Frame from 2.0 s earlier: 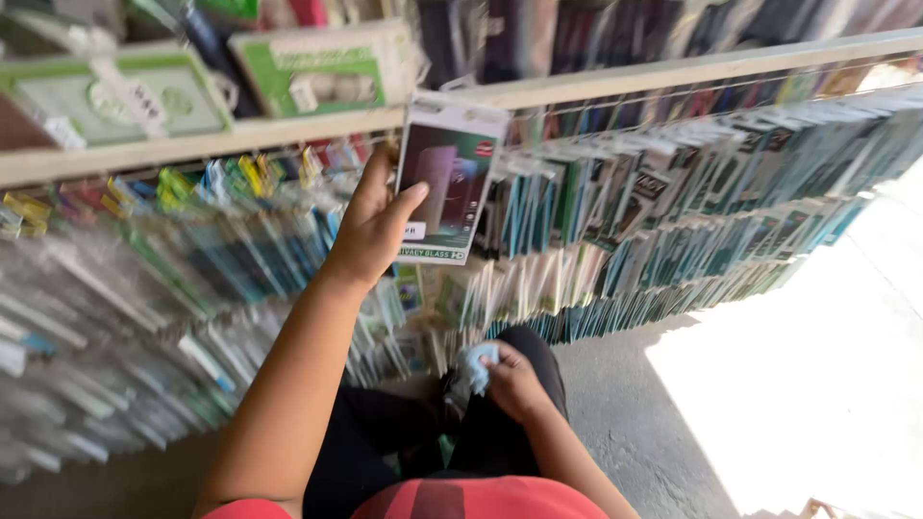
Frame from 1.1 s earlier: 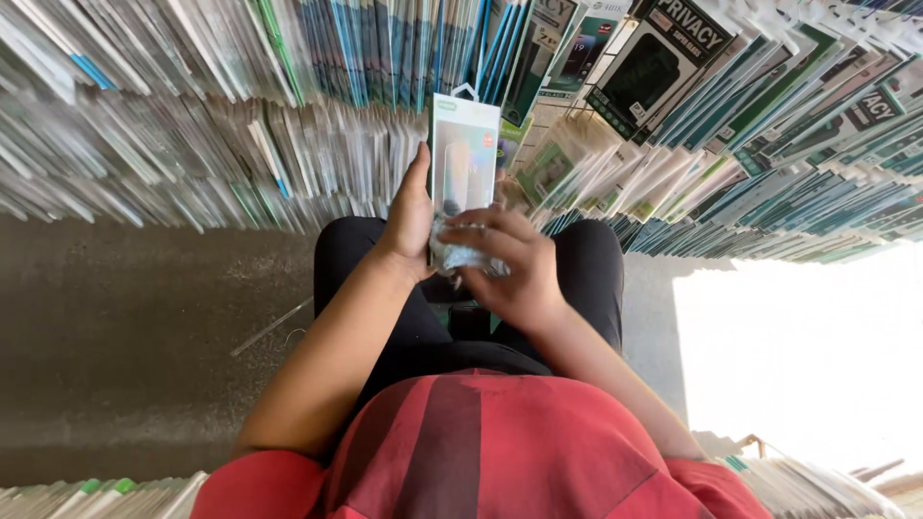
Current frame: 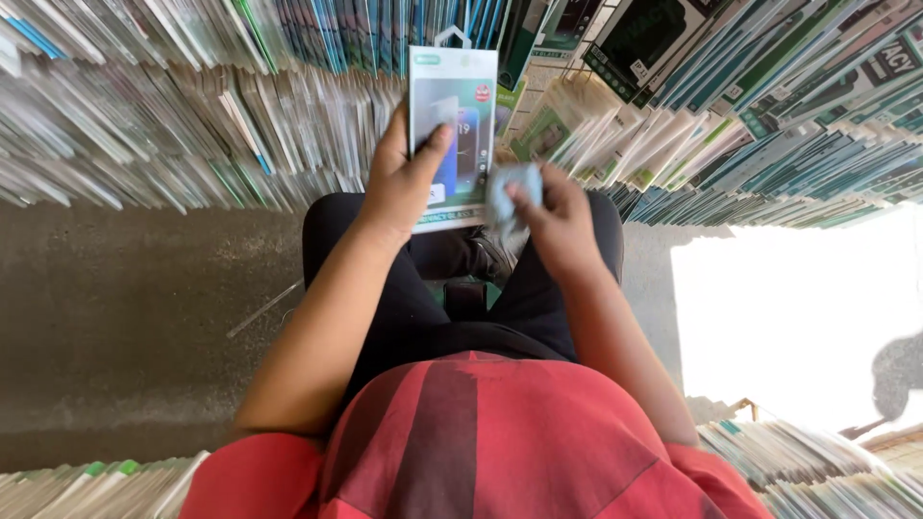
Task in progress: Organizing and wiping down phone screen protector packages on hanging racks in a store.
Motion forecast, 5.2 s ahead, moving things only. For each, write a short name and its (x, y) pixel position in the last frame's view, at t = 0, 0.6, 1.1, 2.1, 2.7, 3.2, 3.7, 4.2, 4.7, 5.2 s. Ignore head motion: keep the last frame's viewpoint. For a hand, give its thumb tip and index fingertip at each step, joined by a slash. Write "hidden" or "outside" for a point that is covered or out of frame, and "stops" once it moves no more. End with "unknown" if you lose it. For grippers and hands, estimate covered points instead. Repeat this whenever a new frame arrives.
light blue cleaning cloth: (512, 195) (500, 117) (500, 219) (496, 174) (529, 153) (584, 131) (489, 265) (509, 251) (601, 132) (623, 111)
white and teal privacy glass package: (451, 138) (460, 187) (416, 129) (485, 203) (488, 192) (506, 177) (461, 149) (520, 150) (619, 24) (627, 8)
left hand: (448, 132)/(442, 91) (452, 139)/(488, 167) (409, 120)/(407, 96) (453, 169)/(504, 160) (501, 186)/(498, 156) (494, 192)/(506, 155) (465, 136)/(455, 99) (507, 141)/(505, 123) (463, 265)/(472, 249) (429, 277)/(438, 271)
right hand: (509, 192)/(510, 184) (495, 122)/(483, 89) (490, 227)/(488, 201) (499, 186)/(492, 156) (540, 150)/(548, 127) (581, 134)/(577, 119) (485, 263)/(479, 261) (516, 247)/(514, 230) (602, 123)/(610, 107) (618, 101)/(629, 81)

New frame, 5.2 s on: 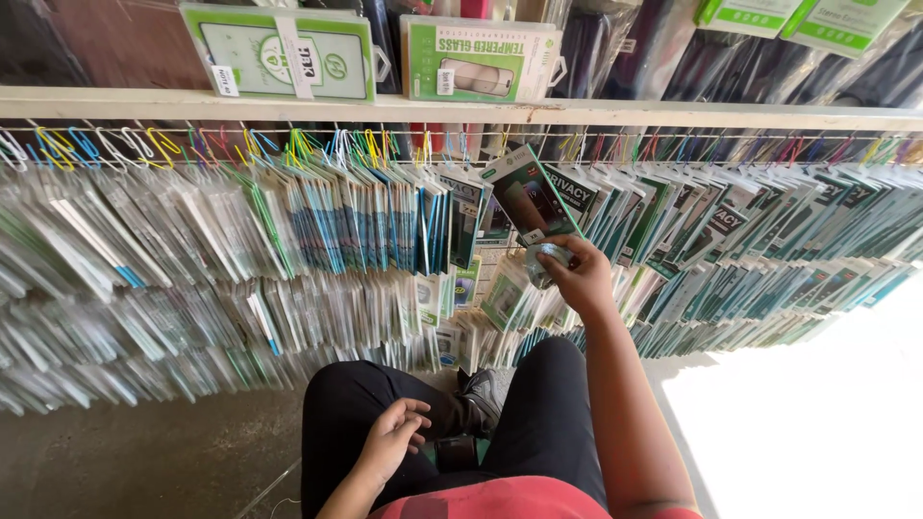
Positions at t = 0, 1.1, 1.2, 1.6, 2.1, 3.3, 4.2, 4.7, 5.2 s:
light blue cleaning cloth: (547, 262) (486, 274) (486, 275) (494, 269) (492, 270) (485, 271) (437, 376) (475, 371) (531, 396)
white and teal privacy glass package: (531, 200) (500, 203) (501, 205) (504, 206) (504, 214) (492, 219) (501, 215) stops
left hand: (419, 417)/(427, 410) (409, 413)/(420, 408) (409, 412)/(420, 407) (407, 412)/(417, 408) (419, 406)/(427, 399) (444, 286)/(463, 265) (413, 342)/(454, 338) (435, 351)/(447, 338) outside
right hand: (540, 257)/(545, 243) (492, 265)/(499, 244) (492, 263)/(496, 241) (496, 258)/(498, 242) (485, 262)/(495, 243) (477, 267)/(486, 240) (445, 389)/(434, 373) (478, 373)/(471, 358) (528, 393)/(531, 389)

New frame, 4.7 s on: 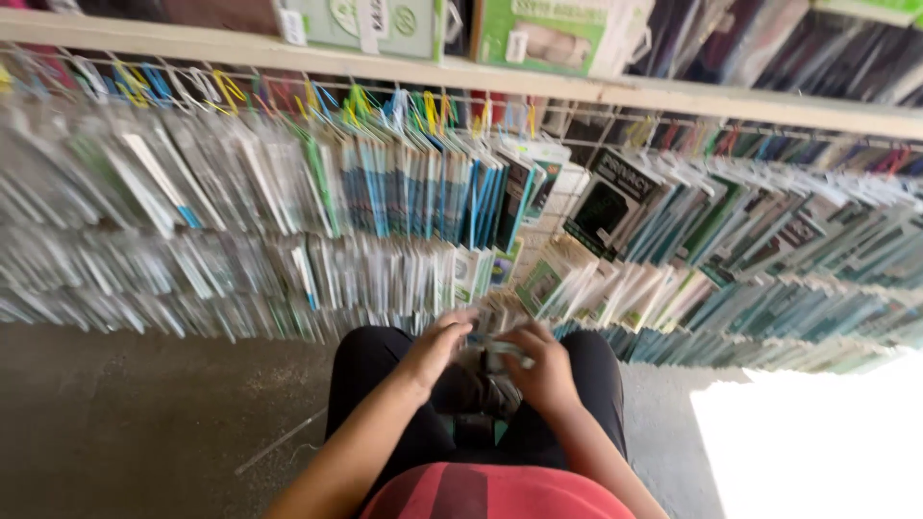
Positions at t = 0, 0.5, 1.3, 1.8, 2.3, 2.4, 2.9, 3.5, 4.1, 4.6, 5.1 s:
light blue cleaning cloth: (502, 353) (551, 388) (546, 391) (545, 378) (556, 382) (555, 383) (552, 382) stops
stack of blue privacy packages: hidden outside outside (822, 73) (817, 68) (816, 67) (782, 67) (789, 68) (773, 84) stops
black privacy glass packages: (610, 203) (610, 203) (610, 203) (610, 203) (610, 203) (610, 203) (610, 203) (610, 203) (615, 214) (615, 229) (619, 207)
left hand: (464, 327)/(477, 317) outside outside (802, 52)/(820, 44) unknown
right hand: (504, 356)/(500, 340) (549, 385)/(552, 381) (542, 392)/(546, 378) (544, 382)/(548, 370) (553, 382)/(553, 368) (552, 382)/(554, 368) (552, 382)/(553, 368) (549, 381)/(551, 367) stops

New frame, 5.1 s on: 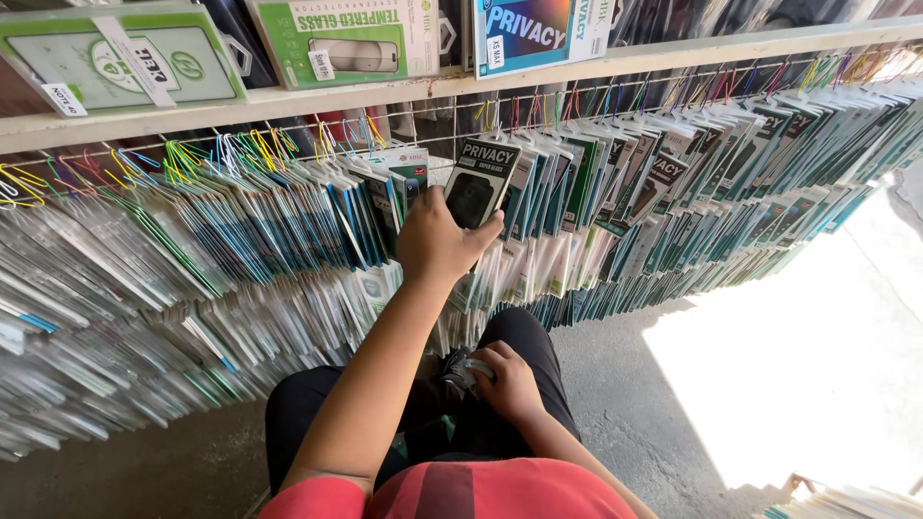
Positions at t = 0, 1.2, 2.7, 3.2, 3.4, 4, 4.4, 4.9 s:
light blue cleaning cloth: (475, 371) (479, 375) (484, 390) (485, 386) (482, 388) (475, 380) (472, 347) (498, 339)
black privacy glass packages: (477, 187) (486, 184) hidden outside hidden hidden hidden hidden
stack of green and white packages: (467, 283) (467, 283) (467, 283) (467, 283) (467, 283) (467, 283) (467, 283) (477, 241)
right hand: (473, 371)/(472, 358) (474, 375)/(473, 363) (480, 390)/(476, 377) (481, 389)/(476, 373) (479, 389)/(475, 374) (472, 384)/(469, 369) (472, 349)/(469, 335) (496, 341)/(492, 328)

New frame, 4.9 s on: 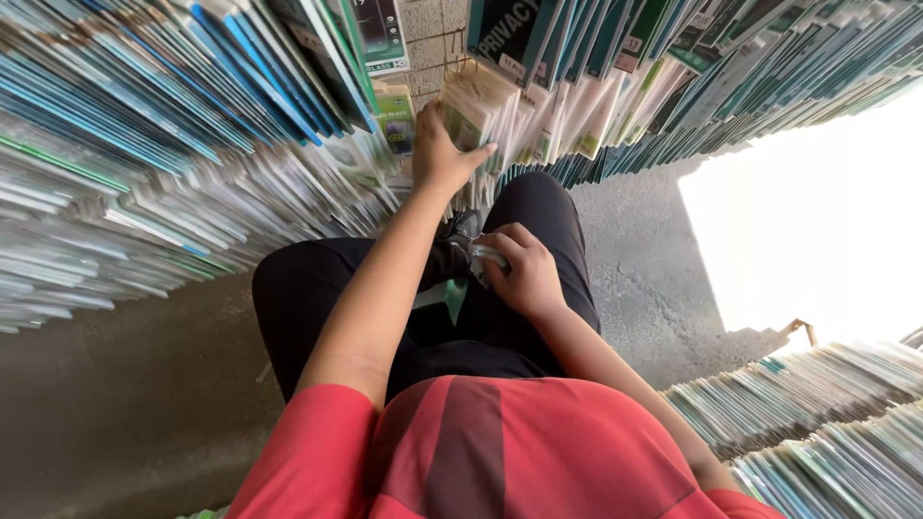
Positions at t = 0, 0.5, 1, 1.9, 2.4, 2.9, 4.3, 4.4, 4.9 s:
light blue cleaning cloth: (486, 258) (490, 252) (488, 177) (464, 145) (463, 136) (453, 133) (465, 136) (469, 135) (456, 161)
stack of green and white packages: (469, 115) (464, 151) (427, 153) (419, 154) (419, 151) (411, 152) (431, 100) (437, 100) (390, 254)
left hand: (492, 148)/(440, 102) (484, 167)/(449, 130) (431, 145)/(441, 147) (433, 172)/(410, 119) (432, 155)/(416, 114) (417, 154)/(407, 111) (456, 112)/(399, 73) (459, 117)/(403, 72) (390, 293)/(378, 213)
right hand: (483, 260)/(479, 244) (487, 257)/(483, 239) (497, 145)/(475, 143) (464, 100)/(448, 97) (467, 89)/(450, 90) (455, 86)/(449, 88) (467, 100)/(445, 99) (466, 100)/(443, 98) (462, 124)/(449, 121)

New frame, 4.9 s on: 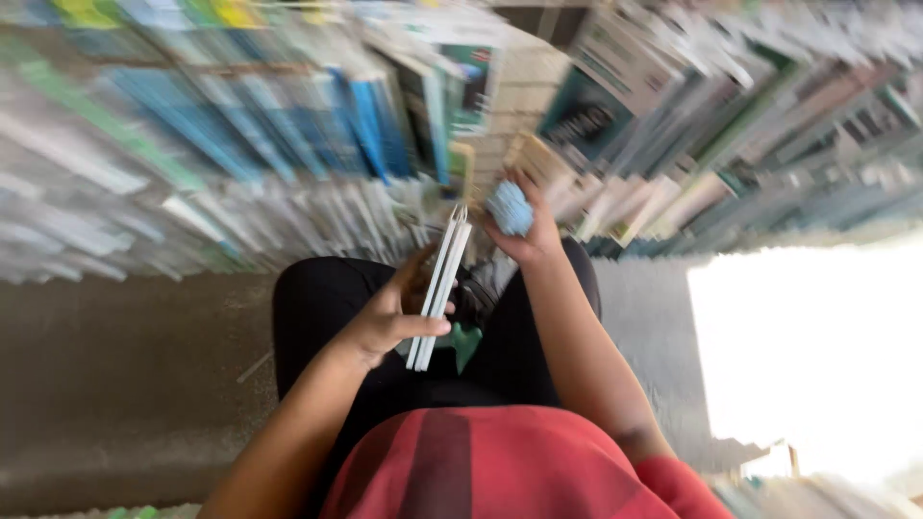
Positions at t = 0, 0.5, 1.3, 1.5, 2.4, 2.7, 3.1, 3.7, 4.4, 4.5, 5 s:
light blue cleaning cloth: (509, 209) (546, 294) (537, 290) (537, 290) (547, 321) (596, 337) (641, 347) (650, 341) (643, 347) stops
stack of green and white packages: (440, 288) outside outside outside hidden hidden hidden hidden hidden hidden hidden
left hand: (441, 328)/(437, 248) outside outside outside (54, 158)/outside (434, 270)/(437, 247) (481, 231)/(459, 202) (481, 216)/(446, 181) (489, 222)/(455, 184) (491, 222)/(456, 183) (499, 222)/(460, 183)
right hand: (522, 178)/(510, 172) (547, 255)/(533, 254) (541, 258)/(533, 265) (543, 261)/(537, 268) (562, 291)/(543, 283) (616, 302)/(598, 299) (659, 319)/(643, 311) (665, 314)/(648, 304) (658, 317)/(641, 310) stops

